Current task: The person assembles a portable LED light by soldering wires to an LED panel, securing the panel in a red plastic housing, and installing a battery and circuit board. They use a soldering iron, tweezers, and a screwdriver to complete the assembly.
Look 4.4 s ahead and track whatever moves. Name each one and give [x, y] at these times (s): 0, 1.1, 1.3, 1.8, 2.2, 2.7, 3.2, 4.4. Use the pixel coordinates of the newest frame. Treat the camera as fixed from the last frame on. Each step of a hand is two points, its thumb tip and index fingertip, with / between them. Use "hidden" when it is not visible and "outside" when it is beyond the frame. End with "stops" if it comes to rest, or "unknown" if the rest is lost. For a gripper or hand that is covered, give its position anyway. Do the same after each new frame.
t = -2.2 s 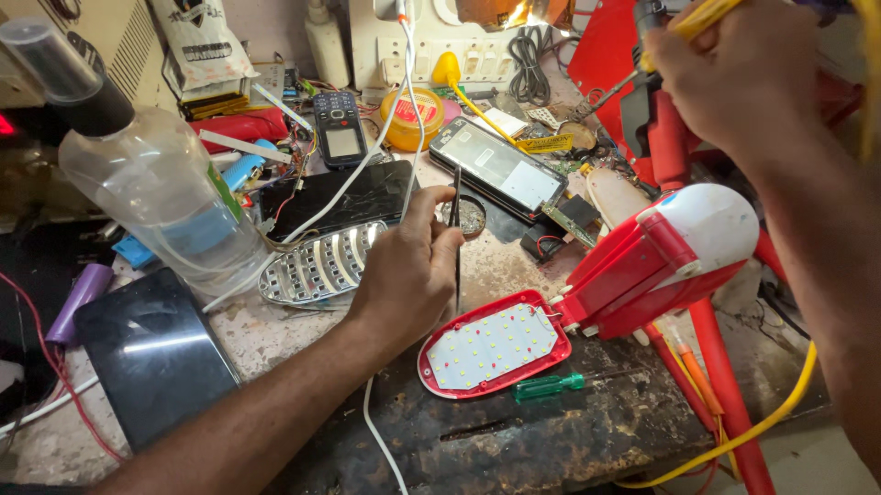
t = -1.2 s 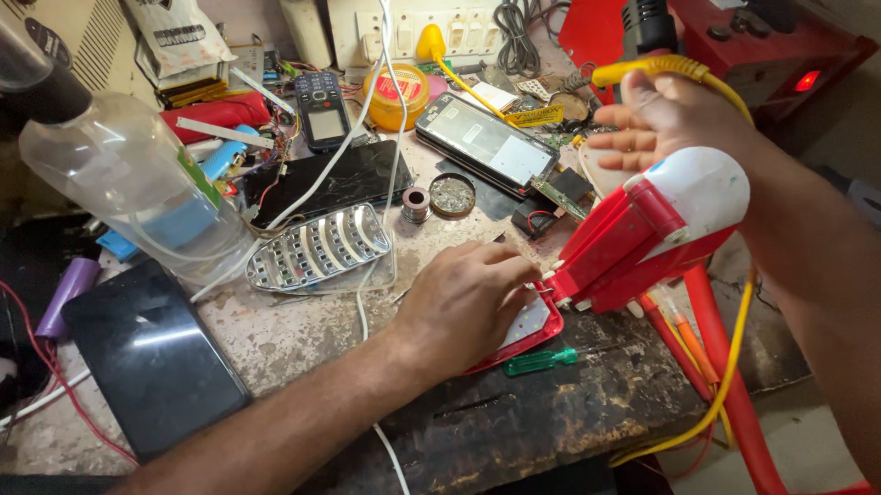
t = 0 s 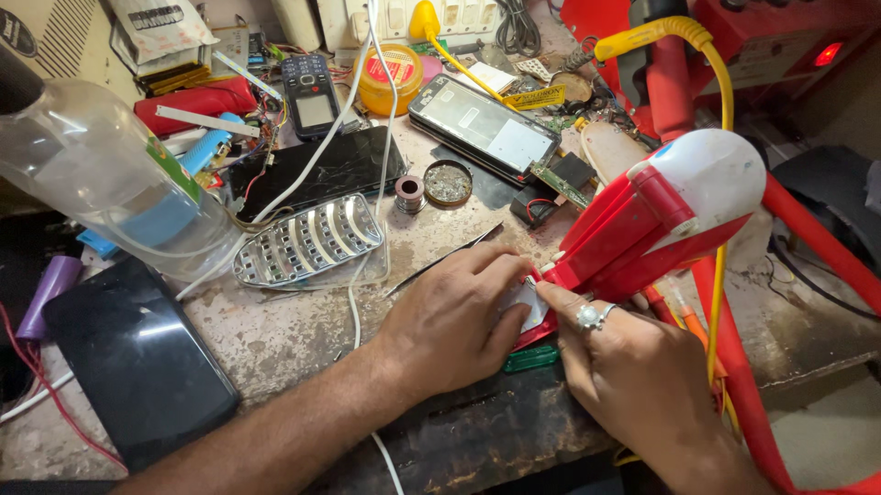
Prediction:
left hand: [522, 311]/[524, 276] [515, 300]/[523, 239] [517, 288]/[526, 247] [526, 274]/[527, 269] [531, 268]/[531, 263] [530, 268]/[531, 257] [530, 264]/[529, 254] [507, 282]/[532, 284]
right hand: [560, 328]/[541, 284] [547, 300]/[553, 279] [547, 289]/[556, 274] [552, 305]/[546, 283] [561, 311]/[549, 282] [571, 314]/[547, 289] [561, 317]/[551, 292] [594, 365]/[575, 333]

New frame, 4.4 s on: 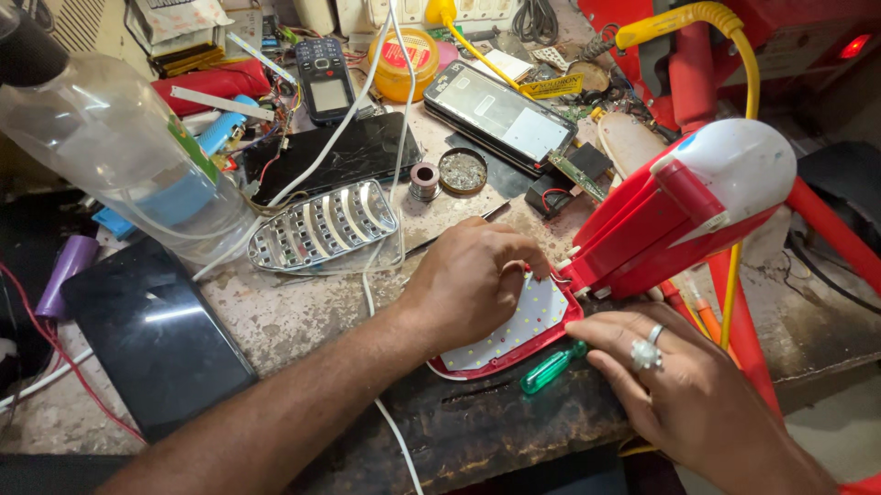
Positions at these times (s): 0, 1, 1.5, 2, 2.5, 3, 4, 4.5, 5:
green-handled screwdriver: [564, 360] [629, 308] [617, 289] [637, 315] [627, 321] [623, 324] [617, 334] [615, 331] [632, 315]
right hand: [601, 358]/[584, 326] [587, 293]/[616, 283] [581, 281]/[599, 272] [598, 297]/[626, 288] [590, 296]/[620, 291] [587, 298]/[616, 294] [585, 299]/[614, 303] [581, 304]/[610, 300] [593, 292]/[613, 285]

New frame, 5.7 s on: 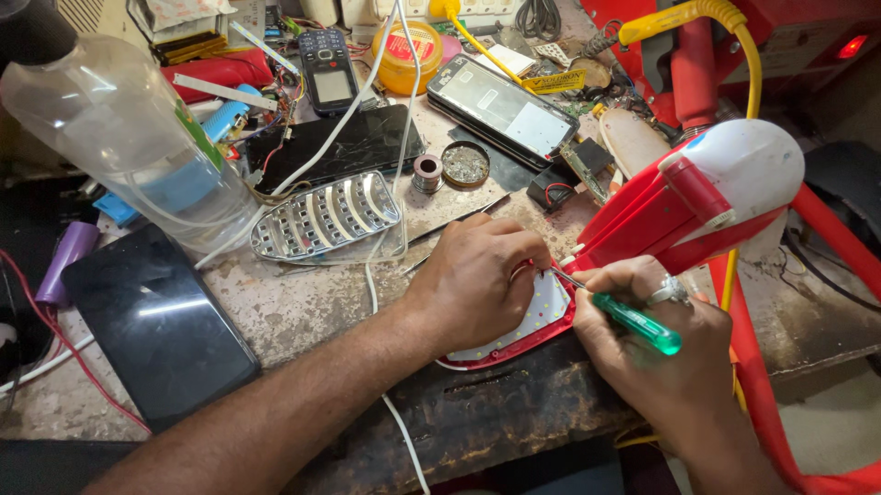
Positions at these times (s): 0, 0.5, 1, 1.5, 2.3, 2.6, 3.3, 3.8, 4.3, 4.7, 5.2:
green-handled screwdriver: [617, 311] [611, 315] [623, 328] [635, 343] [628, 353] [628, 340] [647, 335] [640, 342] [624, 360] [624, 356] [696, 384]
red and white folding LED lamp: [640, 226] [640, 227] [643, 227] [645, 227] [641, 228] [638, 228] [639, 227] [639, 229] [636, 229] [630, 234] [625, 236]
left hand: [527, 273]/[538, 267] [527, 269]/[541, 266] [524, 272]/[540, 267] [531, 280]/[553, 279] [526, 281]/[547, 274] [526, 282]/[549, 279] [563, 334]/[549, 276] [554, 360]/[556, 285] [557, 352]/[546, 261] [552, 354]/[552, 275] [545, 346]/[548, 283]
right hand: [584, 296]/[601, 285] [577, 301]/[594, 290] [584, 305]/[606, 297] [596, 318]/[614, 310] [589, 335]/[607, 324] [594, 318]/[615, 316] [606, 315]/[623, 308] [600, 323]/[614, 313] [597, 346]/[601, 329] [601, 351]/[597, 331] [641, 355]/[646, 343]

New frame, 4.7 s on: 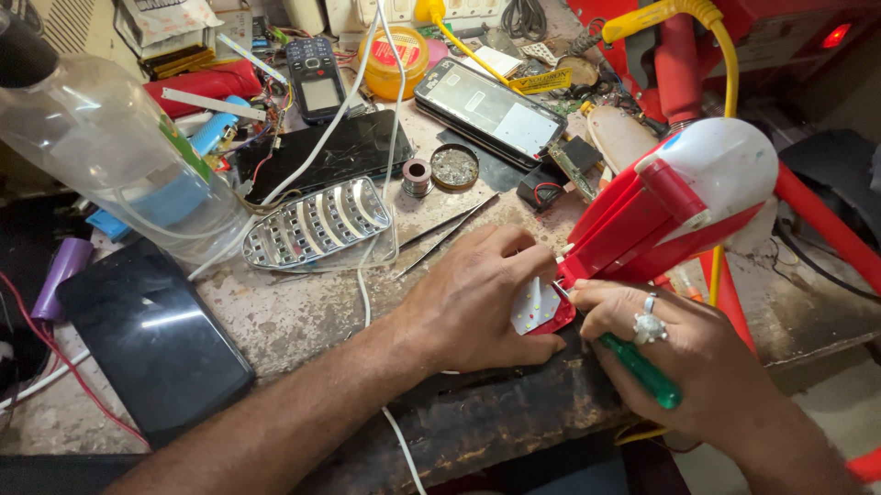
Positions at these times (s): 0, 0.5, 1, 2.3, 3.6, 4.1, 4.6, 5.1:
green-handled screwdriver: [622, 352] [695, 378] [730, 238] hidden hidden hidden hidden hidden
red and white folding LED lamp: [624, 230] [619, 232] [614, 232] [620, 229] [639, 222] [649, 220] [649, 221] [634, 230]
chrome LED reflector plate: [317, 226] [317, 226] [317, 226] [496, 206] [498, 315] [499, 319] [499, 319] [510, 305]
left hand: [551, 352]/[548, 274] [544, 344]/[544, 281] [557, 346]/[545, 265] [444, 213]/[451, 195] [446, 246]/[435, 247] [440, 316]/[445, 297] [449, 338]/[451, 301] [499, 363]/[502, 322]
right hand: [600, 348]/[595, 328] [639, 351]/[643, 339] [746, 277]/[758, 245] [617, 326]/[645, 287] [536, 348]/[500, 280] [539, 351]/[481, 283] [537, 343]/[479, 283] [536, 373]/[536, 313]

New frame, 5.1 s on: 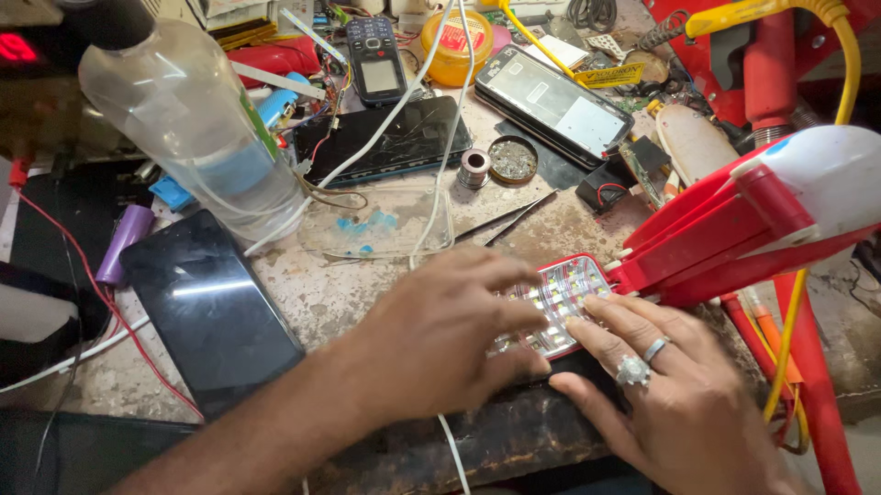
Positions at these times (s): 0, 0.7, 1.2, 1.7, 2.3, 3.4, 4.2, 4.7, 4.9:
red and white folding LED lamp: [695, 239] [682, 247] [685, 241] [679, 240] [677, 237] [667, 244] [679, 242] [662, 247] [652, 254]
clear plastic lamp cover: [372, 228] [372, 228] [372, 228] [409, 220] [408, 217] [546, 308] [523, 311] [538, 305] [528, 309]
left hand: [536, 364]/[541, 323] [529, 384]/[526, 347] [534, 379]/[528, 334] [406, 264]/[410, 127] [400, 263]/[411, 153] [559, 377]/[528, 224] [476, 319]/[482, 290] [522, 382]/[537, 294] [507, 381]/[506, 314]
right hand: [571, 376]/[576, 316] [627, 349]/[602, 326] [594, 347]/[573, 326] [606, 342]/[590, 323] [623, 345]/[611, 329] [629, 337]/[630, 321] [553, 354]/[551, 327] [544, 362]/[539, 335] [531, 354]/[527, 325]

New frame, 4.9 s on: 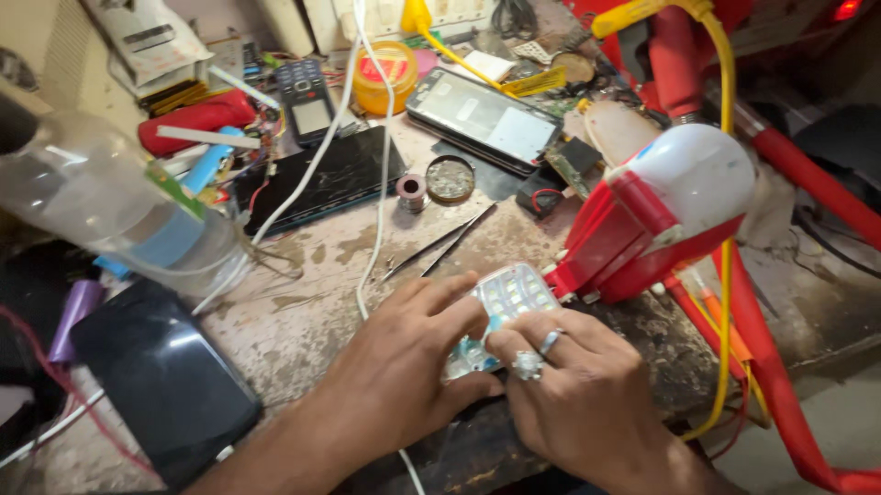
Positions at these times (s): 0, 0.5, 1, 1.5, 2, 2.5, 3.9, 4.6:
green-handled screwdriver: hidden hidden [783, 216] [500, 285] [549, 221] [543, 245] [522, 209] [514, 211]
red and white folding LED lamp: [606, 249] [605, 243] [618, 236] stops
left hand: [489, 392]/[479, 325] [488, 379]/[478, 315] [445, 269]/[447, 244] [487, 306]/[496, 264] [403, 265]/[416, 251] [492, 310]/[493, 270] [471, 259]/[466, 279] [463, 250]/[500, 234]
right hand: [510, 362]/[500, 334] [693, 289]/[691, 265] [754, 246]/[755, 218] [519, 307]/[521, 271] [533, 243]/[531, 206] [531, 268]/[536, 236] [535, 199]/[553, 143] [543, 191]/[556, 156]

